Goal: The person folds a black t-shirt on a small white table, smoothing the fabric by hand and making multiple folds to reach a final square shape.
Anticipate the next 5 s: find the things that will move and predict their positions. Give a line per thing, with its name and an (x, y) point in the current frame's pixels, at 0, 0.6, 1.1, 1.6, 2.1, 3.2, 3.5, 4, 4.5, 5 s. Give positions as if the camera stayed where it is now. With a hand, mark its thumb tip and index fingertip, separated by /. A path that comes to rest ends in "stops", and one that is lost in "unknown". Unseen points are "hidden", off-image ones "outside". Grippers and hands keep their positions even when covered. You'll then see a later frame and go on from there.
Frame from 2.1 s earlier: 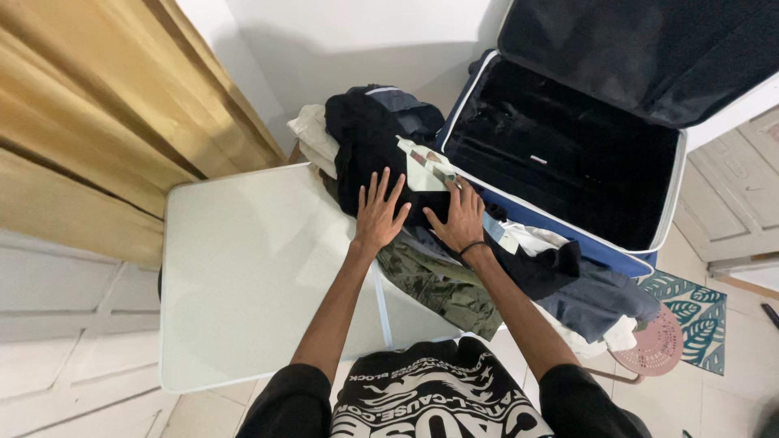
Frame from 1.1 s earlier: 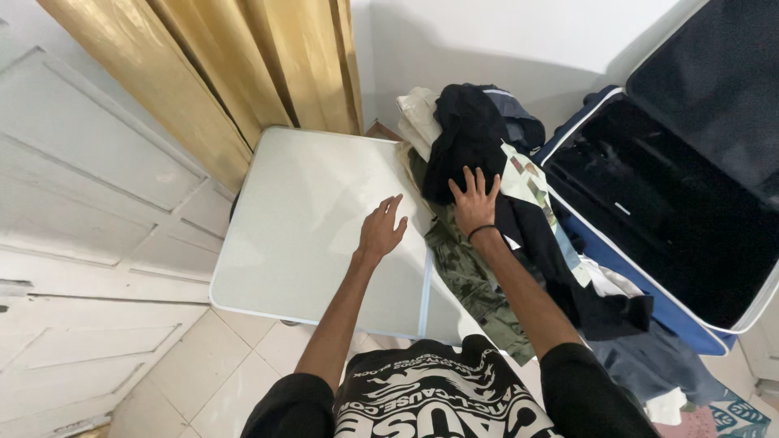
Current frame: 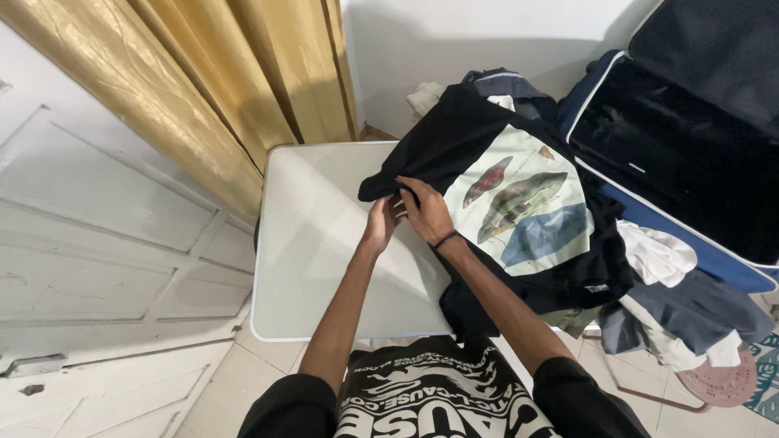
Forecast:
black t-shirt with graphic print: (505, 207) (496, 216) (480, 212) (441, 210) (328, 244) (341, 239) (338, 212) (336, 219) (337, 222) (335, 212)
left hand: (387, 190)/(405, 187) (357, 187)/(375, 181) (314, 178)/(338, 166) (240, 189)/(256, 168) (175, 237)/(190, 213) (174, 214)/(180, 213) (223, 192)/(214, 187) (294, 256)/(298, 255) (357, 268)/(358, 270) (375, 234)/(367, 237)
right hand: (404, 191)/(400, 177) (378, 235)/(375, 208) (448, 259)/(460, 219) (451, 249)/(456, 222) (442, 240)/(433, 230) (446, 169)/(450, 163) (412, 140)/(416, 123) (413, 214)/(429, 208) (408, 231)/(424, 239) (410, 207)/(405, 226)

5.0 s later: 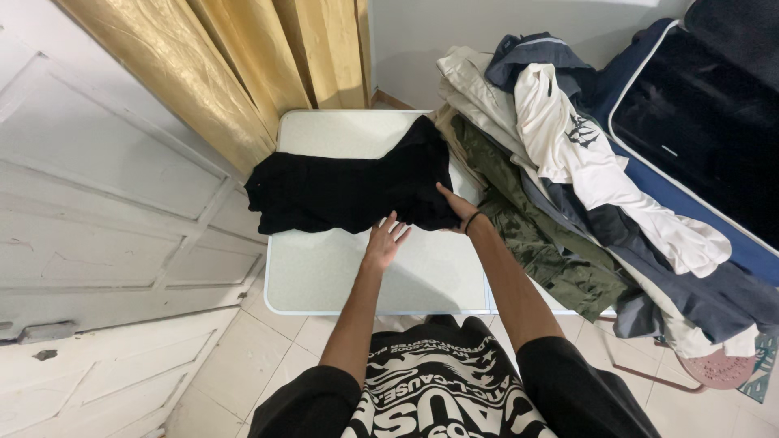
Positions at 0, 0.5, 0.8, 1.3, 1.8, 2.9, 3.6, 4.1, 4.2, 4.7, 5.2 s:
black t-shirt with graphic print: (355, 190) (362, 195) (366, 200) (377, 206) (379, 214) (377, 224) (372, 248) (373, 231) stops
left hand: (396, 214)/(386, 214) (389, 220)/(389, 222) (396, 231)/(390, 227) (408, 247)/(404, 240) (421, 256)/(422, 248) (397, 288)/(386, 296) (342, 233)/(335, 218) (330, 210)/(321, 189) (326, 205)/(315, 183) (335, 217)/(330, 198) (342, 244)/(337, 228)
right hand: (435, 186)/(427, 205) (431, 238)/(441, 221) (437, 216)/(436, 215) (447, 211)/(437, 210) (448, 198)/(438, 203) (457, 223)/(465, 204) (417, 213)/(423, 191) (412, 187)/(412, 159) (408, 181)/(407, 154) (397, 172)/(399, 150) (412, 223)/(417, 205)

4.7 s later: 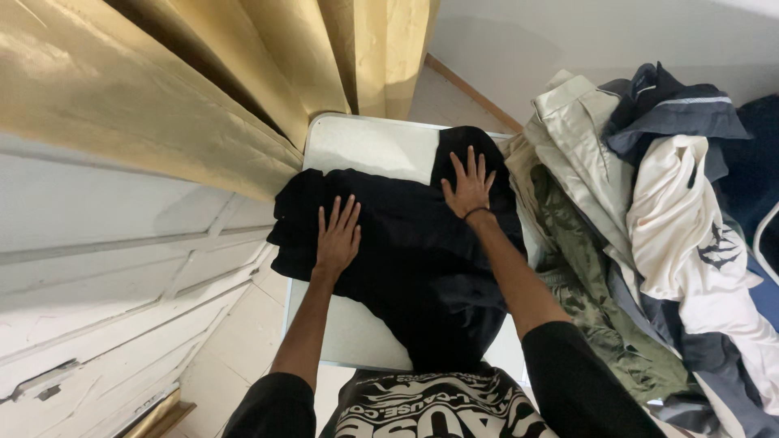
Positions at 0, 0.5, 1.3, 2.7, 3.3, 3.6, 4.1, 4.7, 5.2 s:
black t-shirt with graphic print: (399, 241) (400, 246) (410, 249) (396, 243) (397, 244) (393, 252) (394, 268) (404, 278) (402, 260)
left hand: (359, 226)/(357, 202) (362, 258)/(359, 236) (401, 326)/(381, 307) (327, 290)/(336, 287) (285, 279)/(297, 261) (260, 287)/(275, 271) (240, 319)/(221, 309) (281, 335)/(266, 321) (341, 299)/(335, 274)
right hand: (443, 181)/(452, 153) (445, 251)/(457, 228) (449, 332)/(471, 306) (396, 323)/(396, 312) (392, 333)/(400, 321) (393, 346)/(400, 338) (427, 370)/(441, 347) (460, 362)/(473, 345) (447, 311)/(462, 290)

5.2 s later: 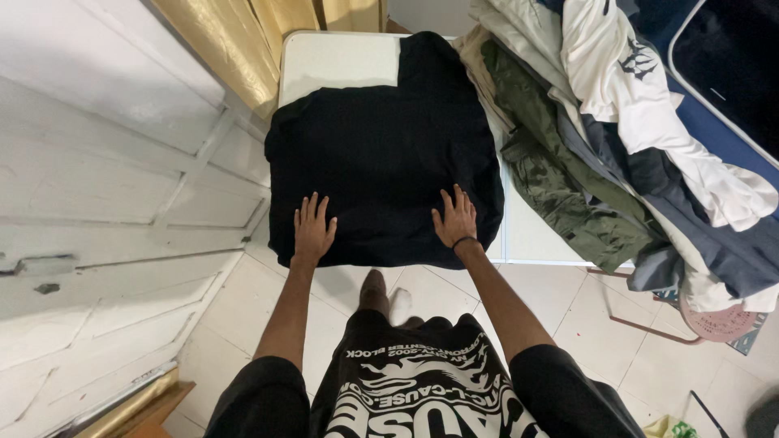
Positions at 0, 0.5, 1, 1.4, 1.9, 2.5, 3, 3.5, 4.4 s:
left hand: (334, 220)/(324, 198) (310, 167)/(297, 147) (310, 147)/(290, 130) (302, 132)/(283, 119) (350, 181)/(340, 158) (313, 220)/(300, 199) (269, 267)/(288, 276) (244, 268)/(254, 253) (237, 261)/(230, 266)
right hand: (434, 210)/(444, 189) (413, 159)/(424, 136) (411, 138)/(425, 115) (407, 136)/(423, 112) (420, 157)/(431, 135) (468, 190)/(484, 169) (405, 237)/(411, 211) (433, 248)/(443, 224) (455, 244)/(466, 222)

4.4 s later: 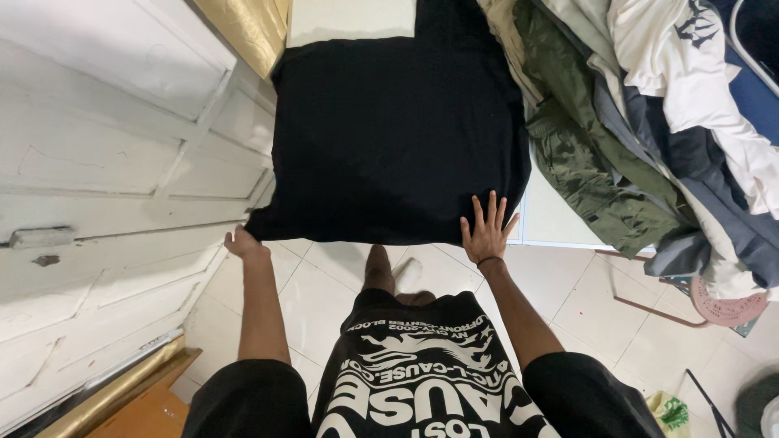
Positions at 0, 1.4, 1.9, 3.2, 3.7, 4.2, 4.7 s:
left hand: (237, 223)/(229, 228) (320, 87)/(302, 65) (309, 76)/(295, 52) (373, 112)/(367, 84) (335, 131)/(324, 107) (357, 164)/(346, 139) (330, 210)/(322, 186)
right hand: (463, 219)/(477, 198) (426, 103)/(439, 80) (430, 89)/(441, 68) (424, 116)/(438, 91) (474, 125)/(490, 105) (420, 159)/(433, 133) (453, 188)/(467, 166)

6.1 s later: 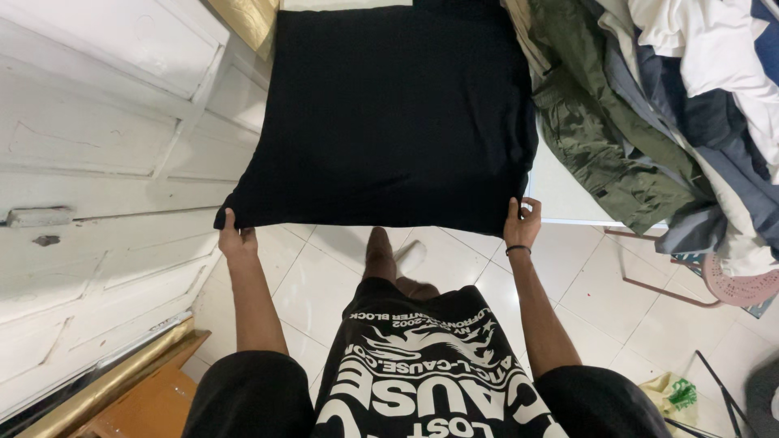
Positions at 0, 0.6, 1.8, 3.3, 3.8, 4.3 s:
left hand: (227, 208)/(229, 204) (239, 202)/(220, 204) (360, 97)/(350, 69) (317, 56)/(301, 26) (316, 48)/(301, 23) (314, 55)/(296, 25)
right hand: (514, 199)/(523, 203) (504, 193)/(519, 183) (431, 99)/(448, 79) (462, 19)/(476, 7) outside outside

